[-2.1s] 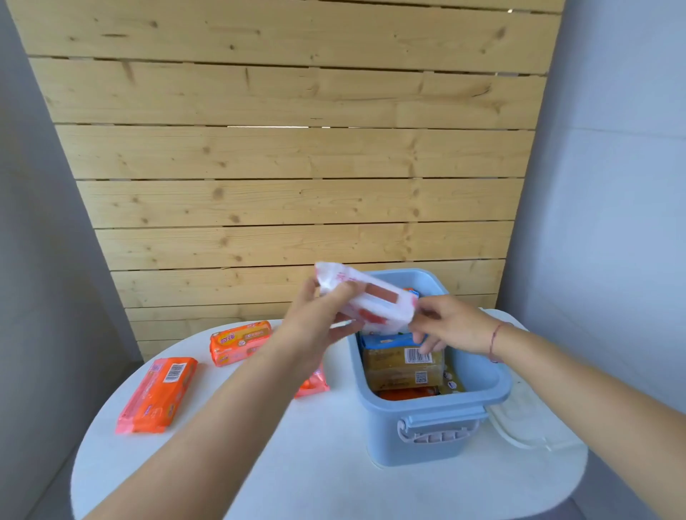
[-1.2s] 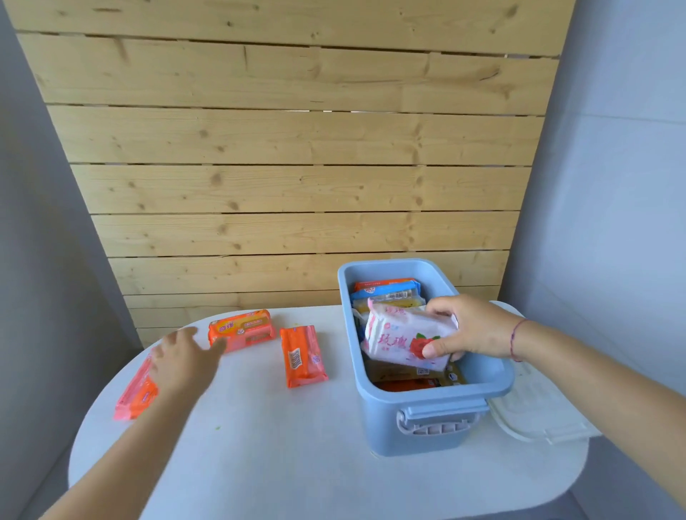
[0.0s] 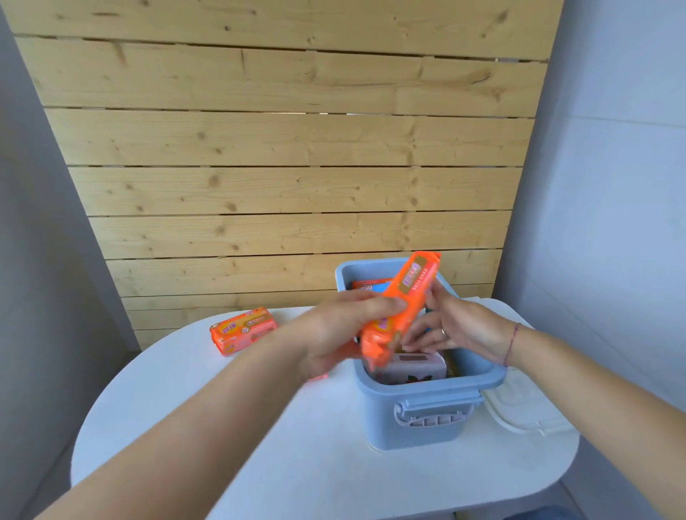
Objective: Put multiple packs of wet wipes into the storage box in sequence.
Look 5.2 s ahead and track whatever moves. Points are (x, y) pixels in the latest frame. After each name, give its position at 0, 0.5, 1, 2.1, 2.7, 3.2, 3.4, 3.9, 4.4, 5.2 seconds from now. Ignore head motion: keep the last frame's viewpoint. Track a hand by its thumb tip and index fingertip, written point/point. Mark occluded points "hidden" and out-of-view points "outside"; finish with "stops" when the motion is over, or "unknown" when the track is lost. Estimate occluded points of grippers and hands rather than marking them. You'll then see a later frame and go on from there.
orange wet wipes pack: (400, 306) (423, 323) (429, 352) (415, 376) (425, 376) stops
orange wet wipes pack: (317, 376) (317, 376) (317, 376) (317, 376) (294, 339) (276, 383) (287, 390) (436, 284) (437, 304) (427, 298)
orange wet wipes pack: (242, 330) (242, 330) (242, 330) (242, 330) (247, 328) (251, 347) (248, 368) (251, 363) stops
left hand: (401, 305)/(409, 309) (405, 305)/(417, 333) (370, 350)/(382, 358) (405, 376)/(384, 391) (237, 339)/(225, 315) (257, 358)/(233, 347) (267, 341)/(249, 317) (428, 297)/(445, 284) (426, 315)/(426, 321) (258, 372)/(240, 369)
right hand: (423, 277)/(397, 316) (432, 328)/(421, 301) (417, 354)/(407, 327) (430, 359)/(428, 376) (275, 352)/(295, 328) (266, 393)/(290, 360) (275, 398)/(290, 349) (425, 273)/(430, 283) (438, 298)/(427, 281) (262, 366)/(274, 338)

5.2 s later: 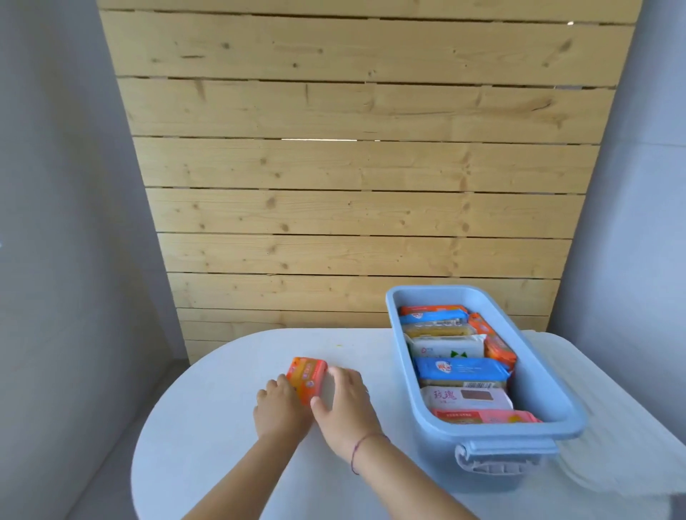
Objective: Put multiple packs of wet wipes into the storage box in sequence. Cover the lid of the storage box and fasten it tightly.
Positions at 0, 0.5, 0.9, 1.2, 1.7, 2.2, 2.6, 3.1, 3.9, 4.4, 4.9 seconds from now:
orange wet wipes pack: (303, 384) (331, 360) (518, 343) (545, 390) (509, 370) (511, 378) (518, 374) (516, 373) (521, 384) (521, 384) hidden
white storage box lid: (611, 418) (611, 418) (611, 418) (611, 418) (611, 418) (611, 418) (611, 418) (611, 418) (590, 409) (585, 401) (516, 308)
left hand: (305, 394)/(287, 389) (362, 397)/(338, 349) (450, 348)/(448, 317) (485, 402)/(478, 387) (492, 407)/(475, 387) (490, 409)/(507, 421) (491, 406)/(504, 413) (487, 408)/(504, 418) (482, 401)/(497, 396) (483, 400)/(497, 391) (423, 320)/(417, 323)
right hand: (315, 389)/(326, 361) (331, 355)/(349, 335) (502, 330)/(493, 280) (523, 359)/(522, 353) (512, 347)/(512, 341) (494, 358)/(494, 343) (506, 424)/(504, 356) (498, 382)/(536, 423) (630, 426)/(665, 444) (645, 428)/(673, 444) (513, 340)/(515, 323)

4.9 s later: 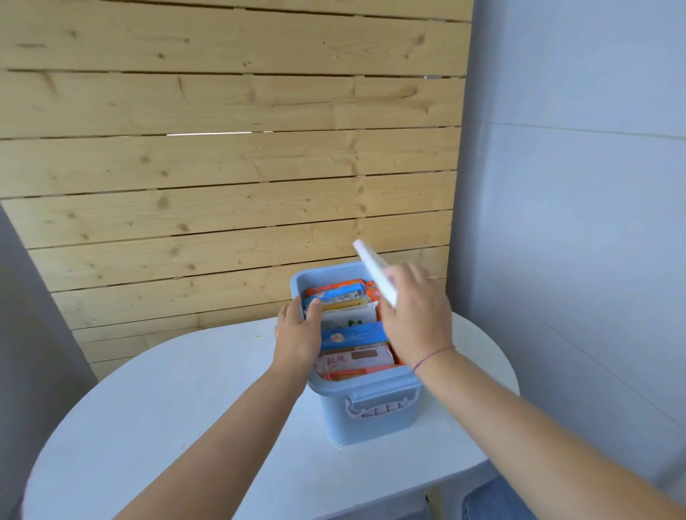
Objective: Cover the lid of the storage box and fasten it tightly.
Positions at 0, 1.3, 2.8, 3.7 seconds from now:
white storage box lid: (377, 272) (351, 317) (280, 306) (276, 307)
blue storage box: (360, 367) (360, 381) (290, 360) (289, 362)
left hand: (311, 297)/(312, 301) (305, 303)/(311, 314) (207, 315)/(199, 307) (196, 316)/(199, 302)
right hand: (383, 301)/(383, 286) (392, 295)/(392, 305) (351, 281)/(349, 290) (360, 285)/(366, 288)

